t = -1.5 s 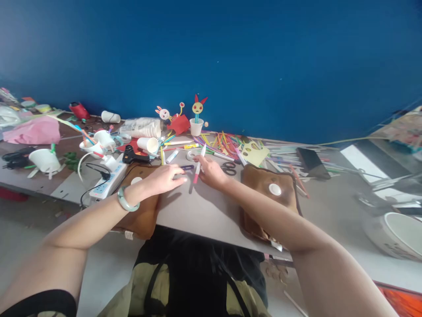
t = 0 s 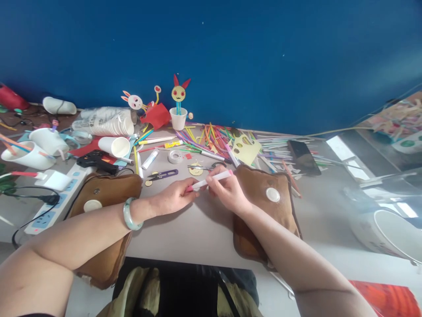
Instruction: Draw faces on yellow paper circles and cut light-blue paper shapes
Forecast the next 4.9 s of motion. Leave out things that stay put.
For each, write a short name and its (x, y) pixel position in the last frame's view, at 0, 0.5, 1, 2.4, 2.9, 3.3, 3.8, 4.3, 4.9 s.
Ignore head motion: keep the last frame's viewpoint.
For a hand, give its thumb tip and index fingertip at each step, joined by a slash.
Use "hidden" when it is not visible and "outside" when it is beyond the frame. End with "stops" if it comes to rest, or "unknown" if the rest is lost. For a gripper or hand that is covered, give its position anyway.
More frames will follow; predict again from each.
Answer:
white and pink marker: (211, 180) (211, 184) (195, 196) (214, 157) stops
white bowl: (392, 234) (392, 234) (392, 234) (392, 234) (404, 242) (400, 246) (374, 244) (365, 264) (251, 260)
left hand: (199, 193)/(197, 193) (200, 187)/(197, 197) (191, 179)/(191, 193) (197, 198)/(196, 192) (196, 196)/(195, 194) (204, 207)/(202, 204) (309, 247)/(303, 239) (333, 244)/(305, 234) (225, 258)/(222, 256)
right hand: (206, 176)/(209, 182) (210, 182)/(214, 184) (195, 197)/(199, 200) unknown

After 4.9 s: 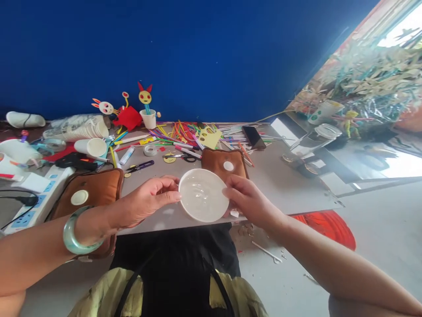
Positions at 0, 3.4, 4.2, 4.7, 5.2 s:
white bowl: (203, 195) (256, 201) (290, 189) (308, 183) (308, 183)
left hand: (183, 193)/(184, 197) (203, 211)/(201, 212) (172, 208)/(173, 210) (176, 189)/(177, 191) (175, 190)/(176, 190)
right hand: (220, 190)/(230, 192) (281, 197)/(289, 212) unknown

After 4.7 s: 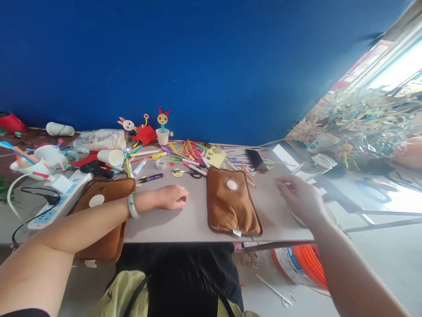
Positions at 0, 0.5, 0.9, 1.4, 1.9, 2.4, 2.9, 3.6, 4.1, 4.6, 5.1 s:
left hand: (181, 202)/(182, 204) (181, 203)/(181, 203) (179, 202)/(179, 203) (179, 200)/(180, 202) (180, 200)/(181, 203) (180, 200)/(181, 204) (180, 201)/(180, 204) (179, 194)/(182, 182) (180, 193)/(182, 182) (181, 193)/(181, 183) (182, 191)/(181, 184)
right hand: (277, 181)/(276, 181) (197, 152)/(199, 161) (201, 157)/(199, 151) (196, 161)/(193, 157) (197, 160)/(191, 159) (200, 158)/(198, 145) (195, 160)/(193, 155) (186, 175)/(182, 175) (187, 176)/(181, 176) (187, 174)/(183, 175) (194, 163)/(190, 156)

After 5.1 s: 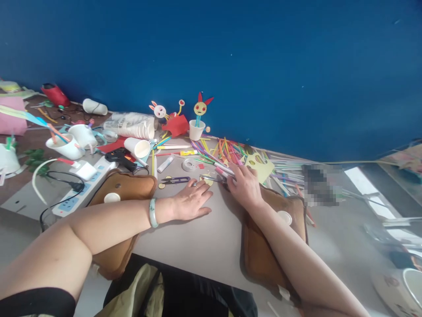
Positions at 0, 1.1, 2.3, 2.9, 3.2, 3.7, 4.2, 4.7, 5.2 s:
yellow paper sheet with holes: (260, 166) (259, 156) (255, 159) (265, 174) stops
small light-blue paper scrap: hidden hidden hidden (220, 183) (213, 176) (216, 176) (216, 177) (210, 176) (210, 182)
left hand: (211, 209)/(210, 198) (212, 225)/(205, 224) (210, 220)/(205, 221) (220, 200)/(218, 200) (216, 187)/(210, 192) (212, 179)/(207, 185) (208, 179)/(209, 182) (209, 174)/(206, 186) (210, 180)/(206, 185)
right hand: (232, 175)/(227, 164) (270, 169)/(273, 159) (252, 170)/(255, 172) (215, 183)/(220, 187) (208, 175)/(215, 181) (222, 173)/(223, 178) (225, 172)/(224, 178) (213, 190)/(208, 190) (217, 183)/(217, 184)

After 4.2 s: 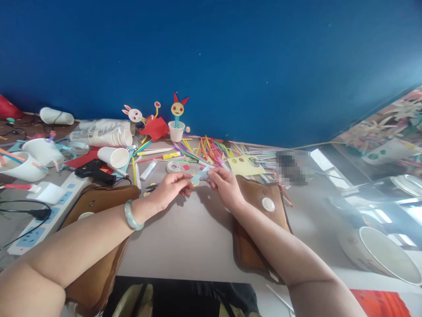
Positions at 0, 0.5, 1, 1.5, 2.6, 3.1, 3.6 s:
small light-blue paper scrap: (200, 176) (194, 176) (194, 183) (200, 184) (194, 185) hidden hidden
left hand: (192, 180)/(194, 182) (193, 175)/(191, 187) (195, 181)/(191, 186) (198, 192)/(195, 195) (195, 185)/(194, 187) (198, 197)/(198, 198) (197, 200)/(199, 200)
right hand: (208, 170)/(208, 176) (199, 190)/(194, 190) (201, 183)/(202, 184) (202, 176)/(206, 182) (198, 189)/(196, 190) unknown

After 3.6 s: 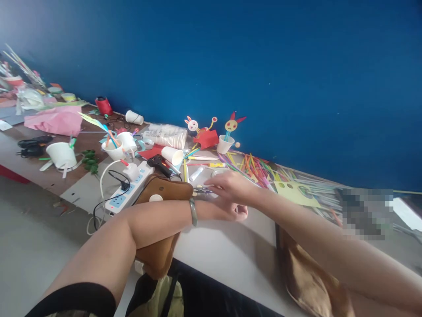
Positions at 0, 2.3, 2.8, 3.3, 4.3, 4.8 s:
light-blue paper sheet with holes: hidden (121, 139) (121, 125) (156, 120) (250, 192) (278, 190)
right hand: (207, 185)/(204, 185) (135, 147)/(128, 145) (139, 129)/(131, 125) (181, 127)/(171, 111) (276, 212)/(281, 204) (286, 215)/(279, 213)

